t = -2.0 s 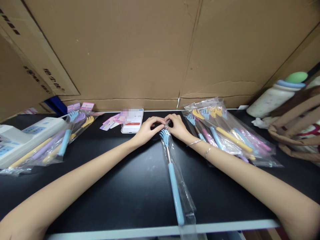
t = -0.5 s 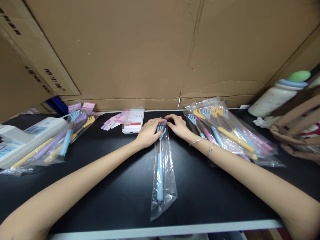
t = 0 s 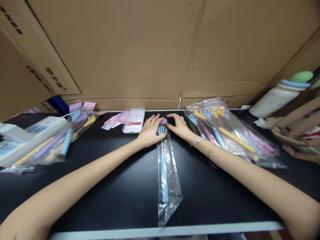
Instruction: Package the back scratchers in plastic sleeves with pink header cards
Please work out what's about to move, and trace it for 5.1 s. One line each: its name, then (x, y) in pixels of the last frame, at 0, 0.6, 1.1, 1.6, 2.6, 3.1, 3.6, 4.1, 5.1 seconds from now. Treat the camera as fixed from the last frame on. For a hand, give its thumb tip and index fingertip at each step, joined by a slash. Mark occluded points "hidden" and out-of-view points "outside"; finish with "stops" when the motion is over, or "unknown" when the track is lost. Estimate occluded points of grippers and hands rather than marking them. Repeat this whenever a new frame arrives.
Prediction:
left hand: (166, 133)/(164, 119) (166, 133)/(163, 118) (165, 133)/(162, 119) (165, 133)/(163, 119) (165, 133)/(163, 120) (165, 132)/(162, 118) (161, 126)/(162, 119) (159, 129)/(162, 121) (160, 129)/(162, 121)

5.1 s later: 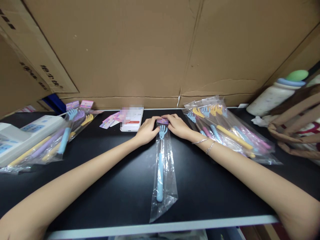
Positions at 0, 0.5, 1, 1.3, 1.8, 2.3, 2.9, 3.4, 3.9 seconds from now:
blue back scratcher in plastic sleeve: (161, 165) (161, 166) (161, 166) (161, 167) (166, 168) (160, 168) (55, 134) stops
pink header card: (162, 121) (163, 121) (164, 122) (163, 121) (162, 121) (161, 121) (76, 91) (60, 101) (59, 101)
left hand: (159, 127)/(161, 119) (159, 127)/(161, 120) (159, 129)/(166, 121) (159, 133)/(166, 132) (161, 151)/(171, 156) (157, 152)/(163, 158) (56, 123)/(67, 123) (50, 128)/(58, 127) unknown

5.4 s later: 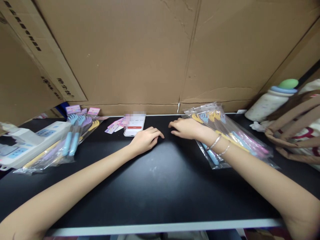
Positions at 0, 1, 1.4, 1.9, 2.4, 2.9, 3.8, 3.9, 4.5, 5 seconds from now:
yellow back scratcher in plastic sleeve: (222, 135) (214, 133) (210, 132) (167, 146) (160, 153) (161, 157) (162, 164) stops
left hand: (157, 137)/(162, 138) (157, 137)/(162, 138) (157, 137)/(162, 137) (152, 131)/(158, 129) (158, 135)/(164, 132) (160, 139)/(165, 137) (159, 139)/(165, 141) (158, 139)/(165, 141) (142, 122)/(145, 122) (111, 128)/(111, 124)

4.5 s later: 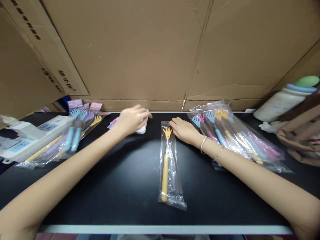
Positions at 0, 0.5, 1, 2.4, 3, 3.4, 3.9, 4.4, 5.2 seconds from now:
yellow back scratcher in plastic sleeve: (166, 163) (166, 163) (166, 163) (166, 163) (166, 163) (166, 165) (172, 173) (173, 175) (170, 175)
pink header card with white back: (114, 123) (114, 123) (114, 124) (147, 119) (157, 136) (159, 139) (161, 140) (161, 140) (156, 138)
left hand: (146, 119)/(149, 119) (113, 124)/(114, 121) (115, 127)/(113, 123) (146, 116)/(143, 114) (157, 130)/(157, 130) (159, 135)/(165, 131) (160, 137)/(164, 137) (159, 137)/(164, 137) (160, 143)/(159, 132)

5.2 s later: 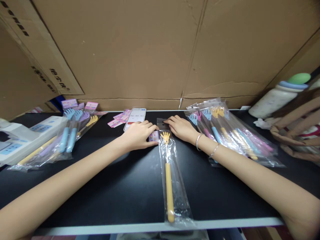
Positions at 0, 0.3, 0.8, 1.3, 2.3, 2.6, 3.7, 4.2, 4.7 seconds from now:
yellow back scratcher in plastic sleeve: (169, 173) (169, 173) (168, 172) (168, 173) (165, 173) (165, 174) (166, 184) (167, 186) (168, 187)
pink header card with white back: (154, 137) (153, 136) (153, 129) (171, 118) (169, 118) (169, 119) stops
left hand: (157, 142)/(157, 131) (156, 141)/(157, 131) (155, 126)/(156, 126) (169, 115)/(170, 112) (162, 122)/(165, 121) (166, 126)/(162, 124) (165, 130)/(162, 128) (165, 130)/(163, 129) (166, 129)/(165, 128)
right hand: (170, 125)/(165, 122) (170, 125)/(165, 122) (171, 126)/(165, 123) (172, 123)/(168, 120) (170, 118)/(172, 117) (170, 119)/(173, 118) (169, 120)/(170, 119) stops

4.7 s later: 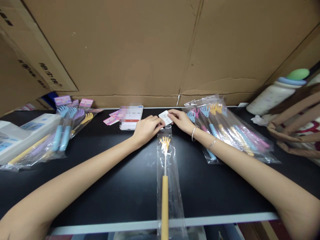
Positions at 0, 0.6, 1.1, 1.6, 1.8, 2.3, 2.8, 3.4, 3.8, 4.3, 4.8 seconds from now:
pink header card with white back: (166, 118) (167, 121) (166, 123) (166, 125) (167, 125) (165, 125) (165, 126) (164, 125) (162, 125) (164, 122) (163, 125)
left hand: (163, 126)/(162, 126) (163, 125)/(162, 126) (164, 125)/(163, 126) (164, 125)/(164, 125) (163, 123)/(163, 121) (160, 122)/(162, 117) (156, 122)/(160, 118) (158, 119)/(160, 114) (158, 118)/(160, 116) (159, 117)/(159, 114) (162, 120)/(161, 116)
right hand: (167, 115)/(165, 116) (166, 117)/(166, 121) (165, 119)/(162, 122) (165, 119)/(160, 121) (165, 119)/(160, 120) (165, 121)/(161, 119) (165, 122)/(162, 120) (163, 122)/(164, 119) (163, 122)/(164, 124) (163, 119)/(165, 121) (163, 121)/(164, 120)

